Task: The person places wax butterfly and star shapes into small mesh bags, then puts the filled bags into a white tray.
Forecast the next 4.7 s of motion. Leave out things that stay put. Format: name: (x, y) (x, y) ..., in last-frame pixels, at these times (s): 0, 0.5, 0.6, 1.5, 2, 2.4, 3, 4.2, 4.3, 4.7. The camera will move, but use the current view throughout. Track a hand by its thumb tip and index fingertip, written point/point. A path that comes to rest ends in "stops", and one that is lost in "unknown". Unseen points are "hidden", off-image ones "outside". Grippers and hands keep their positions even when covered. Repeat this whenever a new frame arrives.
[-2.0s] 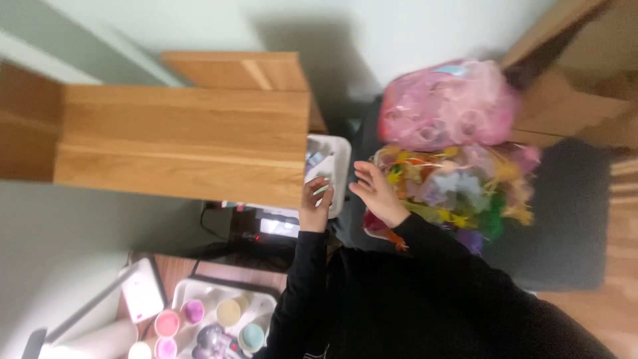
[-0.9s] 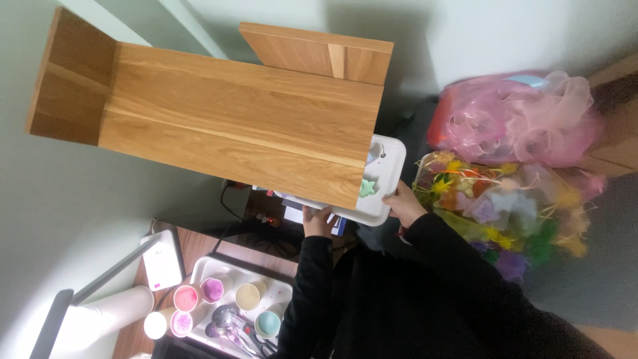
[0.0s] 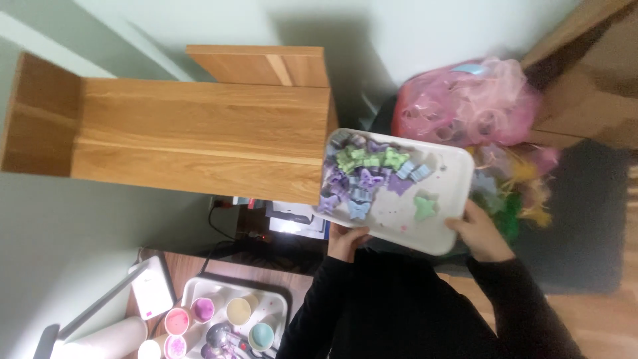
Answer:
white tray of wax butterflies: (393, 189) (473, 198) (475, 194) (309, 169) (281, 150) (275, 145) (280, 147) (270, 152) stops
left hand: (366, 229)/(353, 205) (434, 248)/(426, 220) (438, 251)/(426, 214) (290, 227)/(274, 209) (261, 210)/(247, 197) (252, 203)/(242, 192) (252, 206)/(243, 193) (261, 201)/(253, 206) (266, 199)/(255, 197) (305, 202)/(299, 202)
right hand: (447, 222)/(443, 201) (539, 247)/(534, 227) (546, 245)/(541, 226) (387, 190)/(377, 167) (348, 172)/(345, 164) (341, 165)/(349, 139) (316, 166)/(315, 130) (285, 194)/(265, 181) (289, 196)/(270, 183) (354, 170)/(347, 152)

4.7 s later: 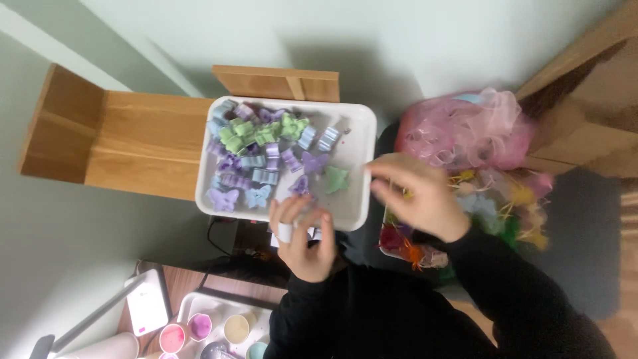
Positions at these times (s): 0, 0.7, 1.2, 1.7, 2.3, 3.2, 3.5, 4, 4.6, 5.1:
pale blue mesh drawstring bag: hidden hidden (459, 161) (487, 144) (484, 226) (448, 211) (456, 223) (462, 219) (480, 220) (442, 247)
left hand: (327, 214)/(321, 213) (453, 207)/(451, 199) (445, 193)/(442, 184) (453, 193)/(450, 179) (461, 210)/(465, 210) (451, 229)/(449, 226) (447, 218)/(442, 215) (473, 226)/(471, 225) (480, 241)/(471, 225) (461, 258)/(450, 210)
right hand: (376, 185)/(370, 167) (468, 160)/(456, 153) (469, 153)/(466, 143) (510, 141)/(511, 127) (490, 208)/(487, 198) (467, 228)/(466, 227) (470, 223)/(477, 220) (463, 233)/(458, 226) (483, 239)/(480, 224) (452, 260)/(444, 245)

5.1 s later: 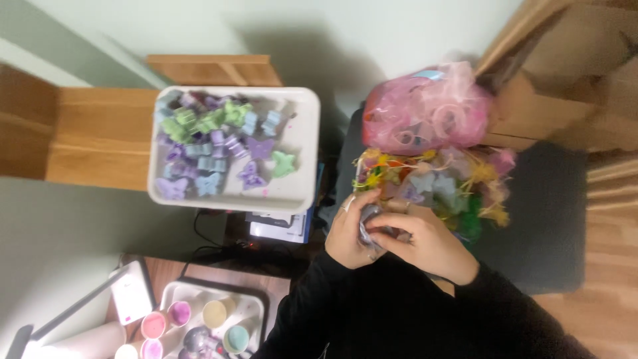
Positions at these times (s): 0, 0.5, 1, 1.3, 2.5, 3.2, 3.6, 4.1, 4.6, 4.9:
pale blue mesh drawstring bag: (370, 227) (318, 244) (306, 237) (311, 235) (380, 213) (377, 209) (390, 225) (389, 225) (383, 228) (365, 225)
blue wax butterfly: (271, 123) (271, 123) (280, 133) (297, 134) (381, 207) (378, 202) (381, 221) (385, 229) (371, 232) (349, 231)
left hand: (391, 237)/(375, 191) (343, 245)/(314, 207) (331, 240)/(300, 198) (337, 241)/(304, 193) (391, 226)/(374, 164) (403, 230)/(366, 166) (373, 203)/(370, 189) (371, 239)/(361, 170) (382, 251)/(384, 220) (370, 249)/(365, 212)
right hand: (377, 239)/(370, 225) (291, 155)/(284, 134) (272, 144)/(275, 131) (299, 152)/(306, 138) (382, 229)/(393, 205) (396, 210)/(386, 195) (406, 206)/(398, 205) (396, 214)/(393, 217) (405, 236)/(400, 228) (393, 240)/(355, 216)

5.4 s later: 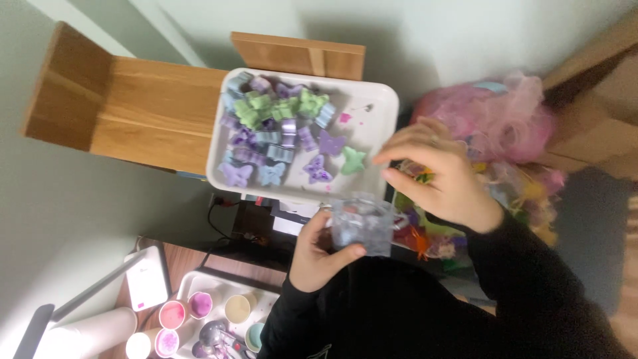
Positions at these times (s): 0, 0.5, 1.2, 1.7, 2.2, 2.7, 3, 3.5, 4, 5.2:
pale blue mesh drawstring bag: (362, 225) (316, 215) (326, 213) (389, 231) (443, 243) (448, 253) (451, 233) (441, 233) (453, 233) (475, 207)
blue wax butterfly: (348, 235) (304, 226) (313, 224) (374, 236) (424, 247) (441, 259) (444, 244) (438, 242) (443, 243) (462, 206)
green wax butterfly: (312, 104) (305, 106) (325, 92) (417, 197) (483, 226) (469, 235) (449, 212) (444, 211) (454, 226) (477, 216)
left hand: (364, 250)/(354, 213) (320, 241)/(309, 204) (327, 241)/(317, 206) (386, 255)/(386, 217) (437, 268)/(439, 231) (447, 248)/(452, 227) (436, 228)/(436, 206) (436, 225)/(436, 205) (433, 220)/(443, 215) (443, 190)/(443, 184)
right hand: (384, 174)/(379, 163) (304, 122)/(307, 96) (324, 112)/(324, 83) (438, 217)/(427, 170) (503, 244)/(472, 202) (487, 257)/(476, 232) (484, 261)/(488, 226) (478, 254)/(481, 236) (486, 236)/(489, 231) (548, 221)/(552, 222)

